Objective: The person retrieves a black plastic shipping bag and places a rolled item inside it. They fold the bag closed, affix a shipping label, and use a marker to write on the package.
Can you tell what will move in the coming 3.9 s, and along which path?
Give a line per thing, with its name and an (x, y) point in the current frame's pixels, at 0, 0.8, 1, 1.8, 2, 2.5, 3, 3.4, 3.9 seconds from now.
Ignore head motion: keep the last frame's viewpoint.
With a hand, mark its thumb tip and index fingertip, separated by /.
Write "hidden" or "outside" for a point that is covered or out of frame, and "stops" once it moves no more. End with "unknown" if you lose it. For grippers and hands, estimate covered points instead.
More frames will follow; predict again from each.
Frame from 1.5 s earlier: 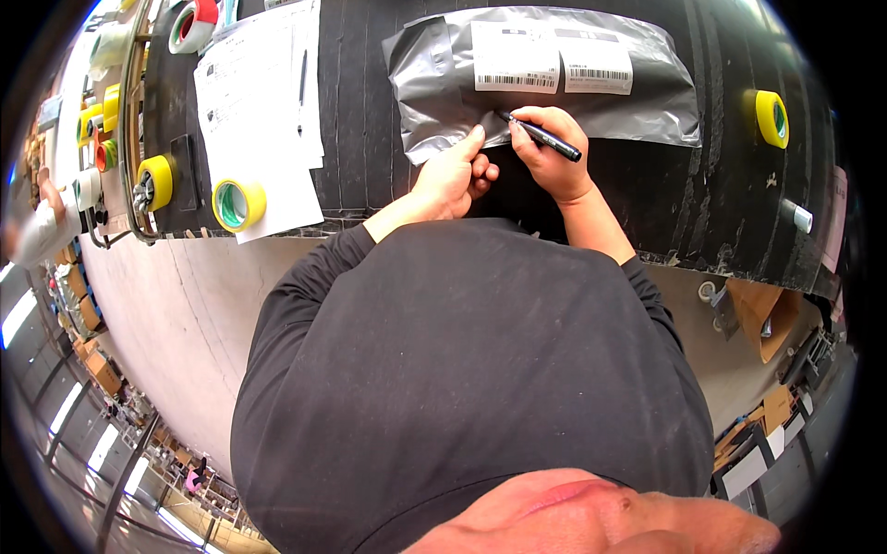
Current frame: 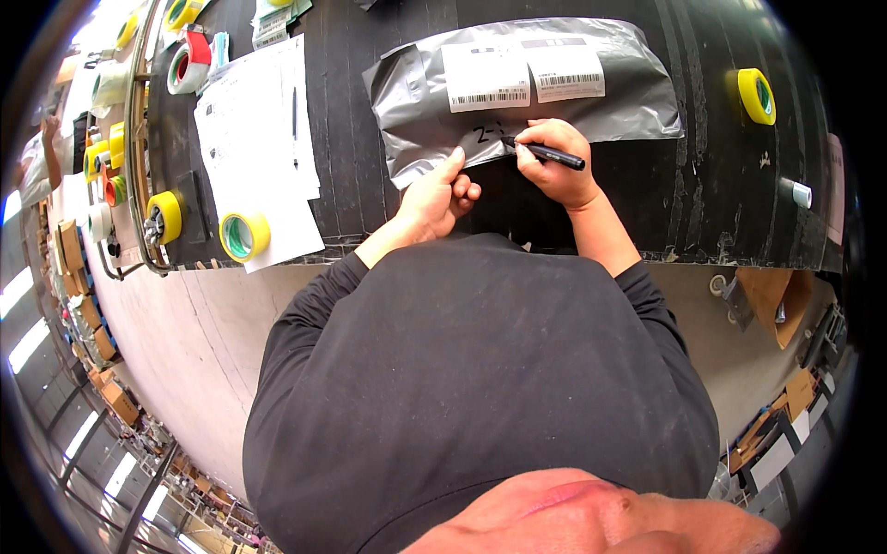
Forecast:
black marker pen: (549, 154) (553, 147) (556, 149) (564, 145) (557, 143) (588, 130) (601, 122) stops
left hand: (456, 149)/(459, 175) (456, 149)/(458, 174) (456, 149)/(457, 175) (458, 149)/(459, 176) (456, 149)/(458, 177) (477, 142)/(476, 176) (485, 138)/(483, 175) (484, 142)/(481, 178) (491, 144)/(492, 179)
right hand: (522, 143)/(527, 138) (527, 134)/(533, 127) (527, 136)/(532, 128) (537, 135)/(540, 130) (533, 133)/(536, 127) (571, 125)/(567, 118) (586, 114)/(581, 107) (587, 110)/(582, 105) (594, 112)/(587, 106)

